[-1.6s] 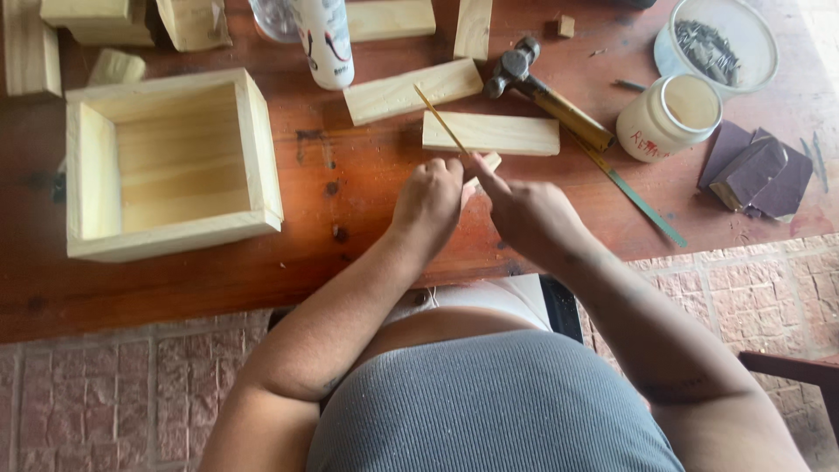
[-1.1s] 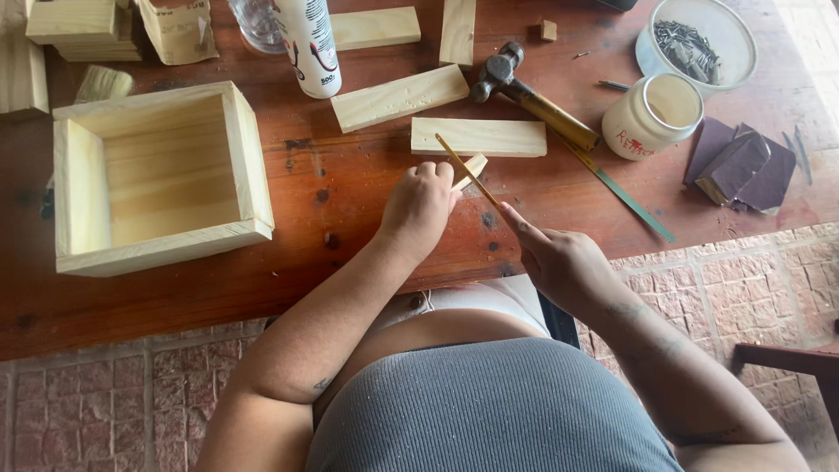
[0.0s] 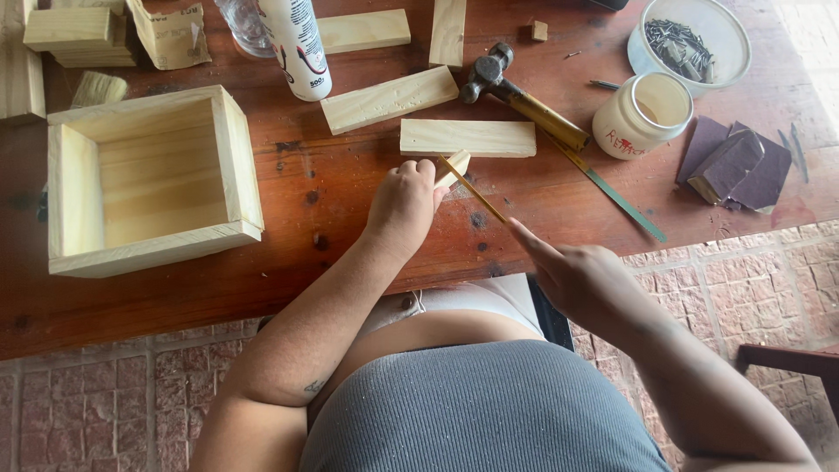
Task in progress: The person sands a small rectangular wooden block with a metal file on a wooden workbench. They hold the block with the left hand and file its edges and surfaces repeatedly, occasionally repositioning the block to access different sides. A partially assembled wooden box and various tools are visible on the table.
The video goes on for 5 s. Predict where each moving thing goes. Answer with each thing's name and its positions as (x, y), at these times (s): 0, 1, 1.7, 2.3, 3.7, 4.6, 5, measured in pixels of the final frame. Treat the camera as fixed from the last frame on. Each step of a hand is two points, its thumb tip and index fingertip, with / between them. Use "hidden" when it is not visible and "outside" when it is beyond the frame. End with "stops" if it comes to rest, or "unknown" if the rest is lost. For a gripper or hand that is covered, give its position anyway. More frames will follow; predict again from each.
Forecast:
yellow and green hacksaw blade: (486, 203) (411, 127) (414, 133) (473, 189) (499, 227) (410, 119) (403, 116)
right hand: (544, 269)/(513, 224) (457, 182)/(434, 141) (469, 192)/(437, 147) (526, 255)/(498, 208) (557, 292)/(525, 251) (459, 182)/(437, 136) (450, 180)/(428, 135)

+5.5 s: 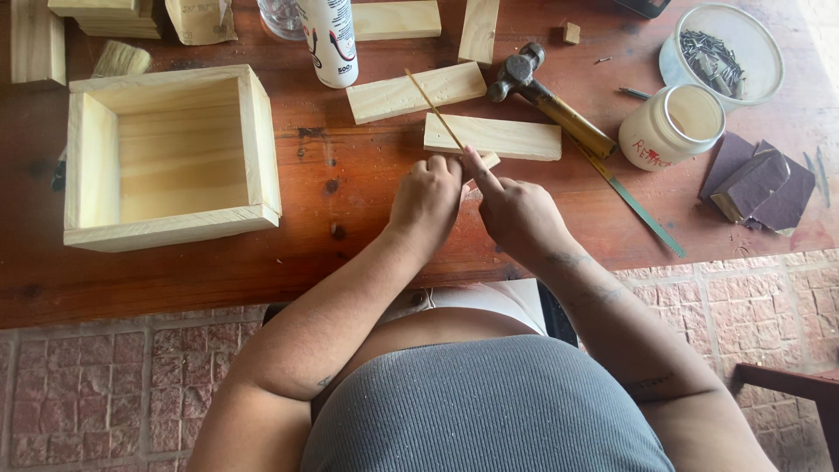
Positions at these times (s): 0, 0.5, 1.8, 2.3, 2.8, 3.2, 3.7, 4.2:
small rectangular wooden block: (469, 180) (468, 167) (451, 186) (461, 192) (458, 205) (461, 213) (471, 188) (477, 193)
yellow and green hacksaw blade: (446, 125) (527, 236) (550, 174) (551, 171) (539, 175) (538, 176) (529, 174) (484, 159)
left hand: (460, 190)/(448, 177) (460, 185)/(447, 173) (448, 214)/(443, 177) (448, 187)/(465, 168) (457, 257)/(453, 189) (464, 238)/(456, 185) (455, 212)/(459, 184) (458, 205)/(459, 197)
right hand: (490, 196)/(467, 151) (581, 311)/(552, 264) (562, 248)/(567, 196) (561, 247)/(569, 195) (552, 247)/(557, 196) (550, 247)/(555, 197) (544, 245)/(546, 194) (508, 236)/(500, 190)

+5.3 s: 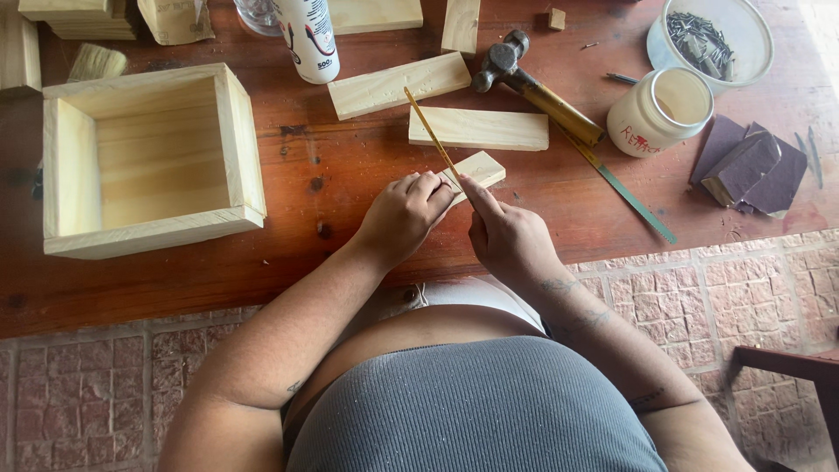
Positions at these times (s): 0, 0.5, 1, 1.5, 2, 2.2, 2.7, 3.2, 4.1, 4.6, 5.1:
yellow and green hacksaw blade: (442, 151) (439, 150) (430, 129) (450, 166) (522, 208) (480, 157) (435, 132) (429, 123) (432, 134) (457, 169) (514, 215)
left hand: (445, 197)/(441, 191) (447, 196)/(443, 187) (442, 185)/(439, 169) (445, 194)/(443, 187) (442, 188)/(439, 176) stops
right hand: (480, 216)/(463, 181) (480, 215)/(459, 178) (468, 192)/(448, 155) (491, 236)/(471, 188) (570, 294)/(545, 240) (515, 237)/(497, 192) (473, 196)/(454, 157) (465, 184)/(446, 143) (473, 206)/(453, 162) (492, 250)/(474, 202) (554, 298)/(534, 252)

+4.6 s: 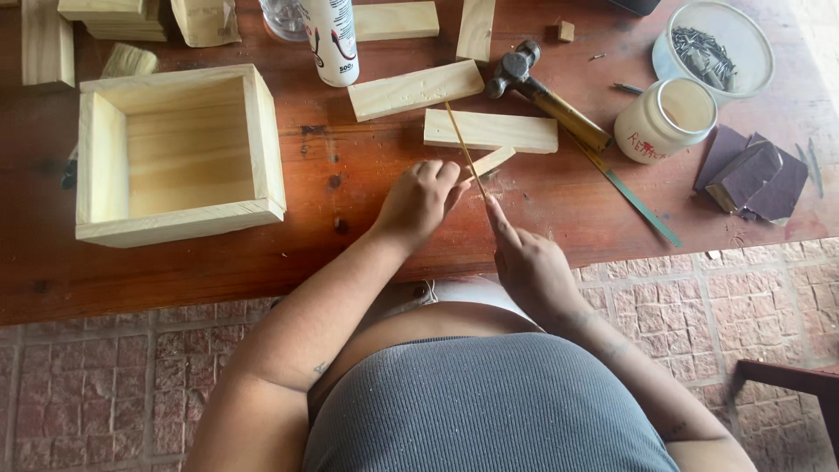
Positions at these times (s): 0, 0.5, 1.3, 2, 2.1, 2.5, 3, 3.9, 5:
small rectangular wooden block: (480, 167) (479, 169) (478, 165) (471, 159) (471, 159) (468, 155) stops
yellow and green hacksaw blade: (472, 167) (526, 211) (456, 141) (453, 150) (452, 146) (443, 138) (456, 157) (444, 131) (462, 156)
left hand: (462, 187)/(454, 181) (461, 187)/(453, 177) (461, 185)/(453, 173) (452, 176)/(446, 170) (453, 177)/(447, 166) (448, 177)/(444, 164) stops
right hand: (503, 246)/(487, 198) (563, 292)/(545, 247) (493, 206)/(474, 166) (494, 208)/(473, 171) (490, 209)/(471, 169) (482, 205)/(460, 165) (493, 228)/(472, 186) (480, 196)/(461, 157) (499, 226)/(481, 182)

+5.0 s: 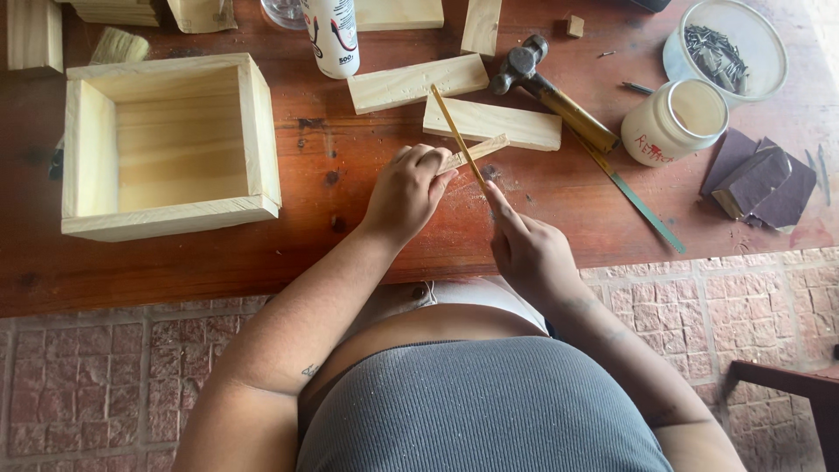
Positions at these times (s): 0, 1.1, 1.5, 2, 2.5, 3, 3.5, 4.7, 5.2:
small rectangular wooden block: (471, 153) (464, 152) (473, 151) (466, 151) (453, 154) (464, 182) (466, 179) (449, 176) (448, 176)
yellow and green hacksaw blade: (468, 156) (441, 134) (436, 123) (477, 201) (463, 143) (456, 174) (456, 170) (438, 177) (435, 176)
left hand: (452, 172)/(446, 160) (449, 170)/(440, 161) (451, 174)/(441, 163) (450, 168)/(438, 160) (442, 195)/(421, 141) (442, 216)/(433, 172) (448, 214)/(438, 169) (433, 214)/(416, 174) (433, 211)/(421, 175)
right hand: (503, 230)/(487, 184) (486, 194)/(466, 157) (477, 186)/(456, 147) (520, 278)/(496, 234) (497, 216)/(482, 172) (493, 238)/(476, 197) (489, 239)/(472, 194) (478, 237)/(457, 200) (476, 239)/(453, 201)

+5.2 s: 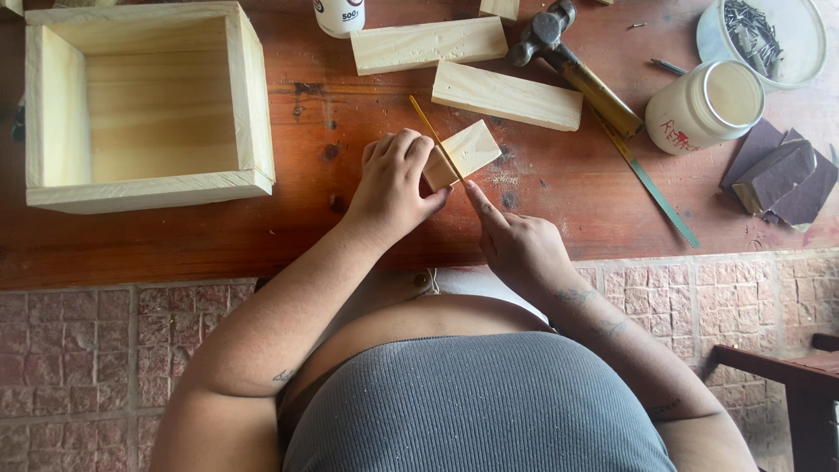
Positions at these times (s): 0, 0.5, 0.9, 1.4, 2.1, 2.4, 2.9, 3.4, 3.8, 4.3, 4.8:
yellow and green hacksaw blade: (447, 156) (438, 147) (440, 129) (433, 125) (425, 116) (426, 120) (424, 120) (471, 188) (527, 185) (437, 129) (419, 114)
right hand: (487, 227)/(465, 185) (481, 211)/(460, 172) (477, 201)/(460, 158) (470, 191)/(455, 155) (460, 192)/(446, 144) (463, 192)/(447, 144) (464, 192)/(444, 145) (513, 260)/(490, 211) (567, 276)/(560, 224) (471, 190)/(456, 152) (456, 173)/(437, 136)

